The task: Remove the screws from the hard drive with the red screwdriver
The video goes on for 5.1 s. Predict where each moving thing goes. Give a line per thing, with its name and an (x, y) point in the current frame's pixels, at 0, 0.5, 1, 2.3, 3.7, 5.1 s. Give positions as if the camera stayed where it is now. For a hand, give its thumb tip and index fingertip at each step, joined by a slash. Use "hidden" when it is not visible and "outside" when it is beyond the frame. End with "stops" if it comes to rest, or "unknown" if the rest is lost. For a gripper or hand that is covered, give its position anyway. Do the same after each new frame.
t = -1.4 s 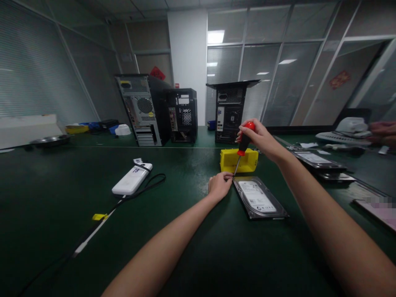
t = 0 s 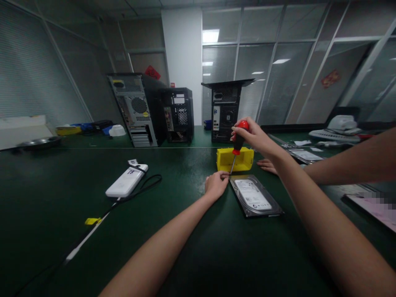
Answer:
right hand: (233, 129)/(237, 126) (238, 125)/(236, 123) (238, 123)/(236, 124) (237, 123)/(233, 124) (245, 126)/(242, 129) (235, 126)/(236, 126)

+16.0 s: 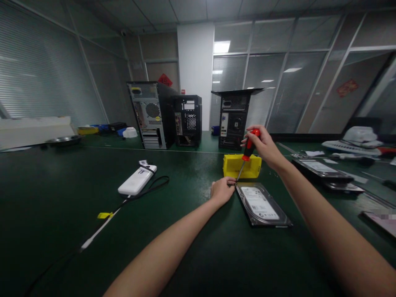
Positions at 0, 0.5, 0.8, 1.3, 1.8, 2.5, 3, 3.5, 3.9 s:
right hand: (247, 133)/(248, 130) (246, 136)/(247, 131) (252, 131)/(246, 127) (246, 134)/(249, 133) (244, 134)/(245, 133) (244, 131)/(243, 132) (246, 129)/(241, 130) (245, 130)/(244, 131) (242, 131)/(239, 130)

